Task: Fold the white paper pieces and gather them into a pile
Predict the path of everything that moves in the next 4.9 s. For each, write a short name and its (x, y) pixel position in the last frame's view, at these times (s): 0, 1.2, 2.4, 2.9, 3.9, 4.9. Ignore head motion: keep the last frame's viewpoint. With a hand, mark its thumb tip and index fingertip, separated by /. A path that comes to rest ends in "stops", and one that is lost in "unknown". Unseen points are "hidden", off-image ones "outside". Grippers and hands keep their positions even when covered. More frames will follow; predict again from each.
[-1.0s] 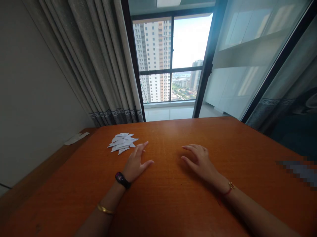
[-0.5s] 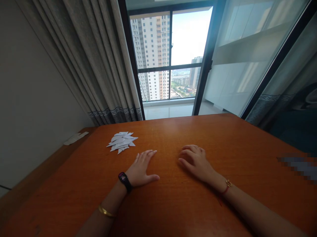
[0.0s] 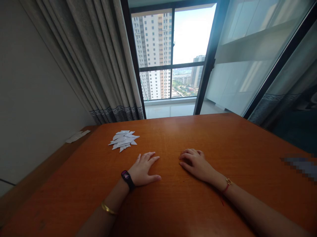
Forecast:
right hand: (181, 163)/(180, 161) (181, 164)/(179, 160) (183, 158)/(185, 141) (185, 156)/(186, 140) (181, 163)/(178, 155) (174, 161)/(174, 148)

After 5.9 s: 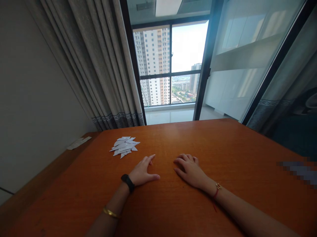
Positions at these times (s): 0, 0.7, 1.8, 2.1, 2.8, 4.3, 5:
left hand: (161, 177)/(156, 155) (171, 172)/(171, 161) (176, 167)/(175, 151) (178, 179)/(181, 165) (138, 149)/(133, 141) (152, 160)/(156, 144) (149, 150)/(150, 144)
right hand: (176, 168)/(174, 163) (180, 164)/(177, 155) (160, 165)/(159, 163) unknown

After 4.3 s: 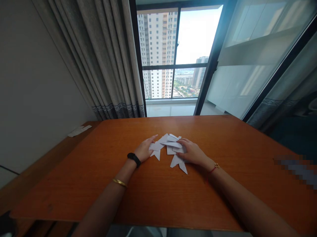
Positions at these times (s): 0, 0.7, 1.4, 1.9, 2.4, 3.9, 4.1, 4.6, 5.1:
white folded paper boat: hidden (156, 137) (158, 164) (163, 164) (166, 148) (144, 139) stops
left hand: (152, 151)/(157, 136) (150, 141)/(150, 136) (162, 146)/(161, 145) (161, 171)/(155, 163) (165, 152)/(160, 142) (146, 138)/(145, 140) stops
right hand: (178, 154)/(176, 143) (178, 148)/(178, 143) (170, 160)/(170, 154) (180, 151)/(178, 147) (178, 147)/(179, 150) (167, 148)/(166, 145) (163, 147)/(164, 140) (178, 138)/(179, 140) (184, 132)/(184, 132)

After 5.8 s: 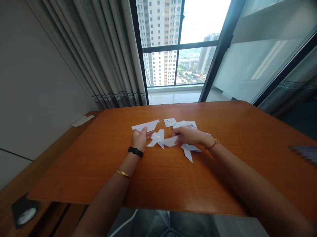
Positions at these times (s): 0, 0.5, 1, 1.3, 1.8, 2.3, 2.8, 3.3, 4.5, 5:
white folded paper boat: (146, 126) (158, 132) (158, 132) (155, 130) (150, 128) (150, 128) (147, 128) (151, 129) (159, 148) (159, 143)
white folded paper boat: (171, 142) (161, 131) (160, 131) (157, 129) (153, 127) (152, 127) (149, 127) (152, 128) hidden hidden
white folded paper boat: hidden hidden hidden (181, 124) (183, 121) (182, 114) (183, 127) (187, 121) hidden hidden
white folded paper square: (193, 132) (205, 137) stops
white folded paper square: hidden hidden hidden hidden hidden (182, 121) (172, 137) stops
white paper heart: hidden hidden hidden hidden (173, 129) (169, 129) (165, 130) stops
left hand: (150, 126)/(147, 128) (168, 138)/(165, 127) (157, 132)/(157, 128) (155, 131)/(154, 128) (152, 129)/(149, 126) (151, 129)/(149, 127) (147, 128)/(144, 128) (153, 129)/(150, 127) (159, 131)/(160, 130) (163, 148)/(162, 144)
right hand: (178, 143)/(176, 140) (166, 132)/(163, 129) (175, 126)/(175, 121) (187, 130)/(189, 128) (189, 120)/(190, 123) (187, 117)/(186, 119) (186, 123)/(183, 120) (188, 122)/(189, 122) (163, 147)/(163, 145) (165, 144)/(164, 142)

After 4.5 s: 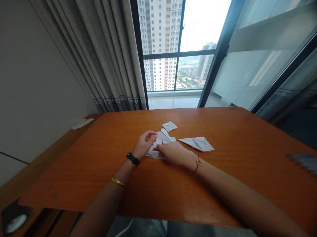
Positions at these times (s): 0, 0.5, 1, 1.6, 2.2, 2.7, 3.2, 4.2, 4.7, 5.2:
white folded paper boat: (156, 153) (156, 149) (161, 155) (166, 145) (164, 151) (203, 117) (199, 119) stops
white folded paper square: (202, 144) (202, 144) (202, 144) (202, 144) (202, 144) (202, 144) (202, 144) (204, 144) (161, 147) (148, 139)
white folded paper square: (169, 126) (169, 126) (169, 126) (169, 126) (169, 126) (169, 126) (169, 126) (169, 126) (169, 126) (180, 128)
left hand: (157, 136)/(157, 135) (160, 153)/(160, 150) (161, 157)/(159, 158) (160, 148)/(158, 143) (158, 150)/(156, 151) (157, 140)/(154, 135) (157, 142)/(155, 136) (163, 146)/(163, 144) (159, 141)/(162, 140) (149, 138)/(149, 135)
right hand: (160, 153)/(160, 150) (163, 149)/(162, 148) (169, 156)/(169, 156) (174, 141)/(176, 141) (173, 150)/(173, 145) (206, 116)/(210, 118) (203, 115)/(208, 114) (204, 144)/(202, 132) (166, 140)/(165, 130) unknown

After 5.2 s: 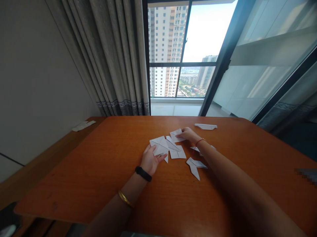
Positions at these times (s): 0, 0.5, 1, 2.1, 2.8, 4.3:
white folded paper square: (159, 146) (164, 144) (182, 160) (188, 160) (160, 144) (166, 149)
white folded paper square: (189, 136) (207, 140) (179, 158) (184, 159) (158, 144) (164, 148)
pointed white folded paper: (198, 149) (198, 149) (198, 149) (198, 149) (205, 140) hidden
left hand: (157, 144)/(158, 142) (162, 144)/(161, 141) (174, 151)/(177, 151) (182, 159)/(183, 155) (157, 143)/(158, 142) (166, 147)/(167, 144)

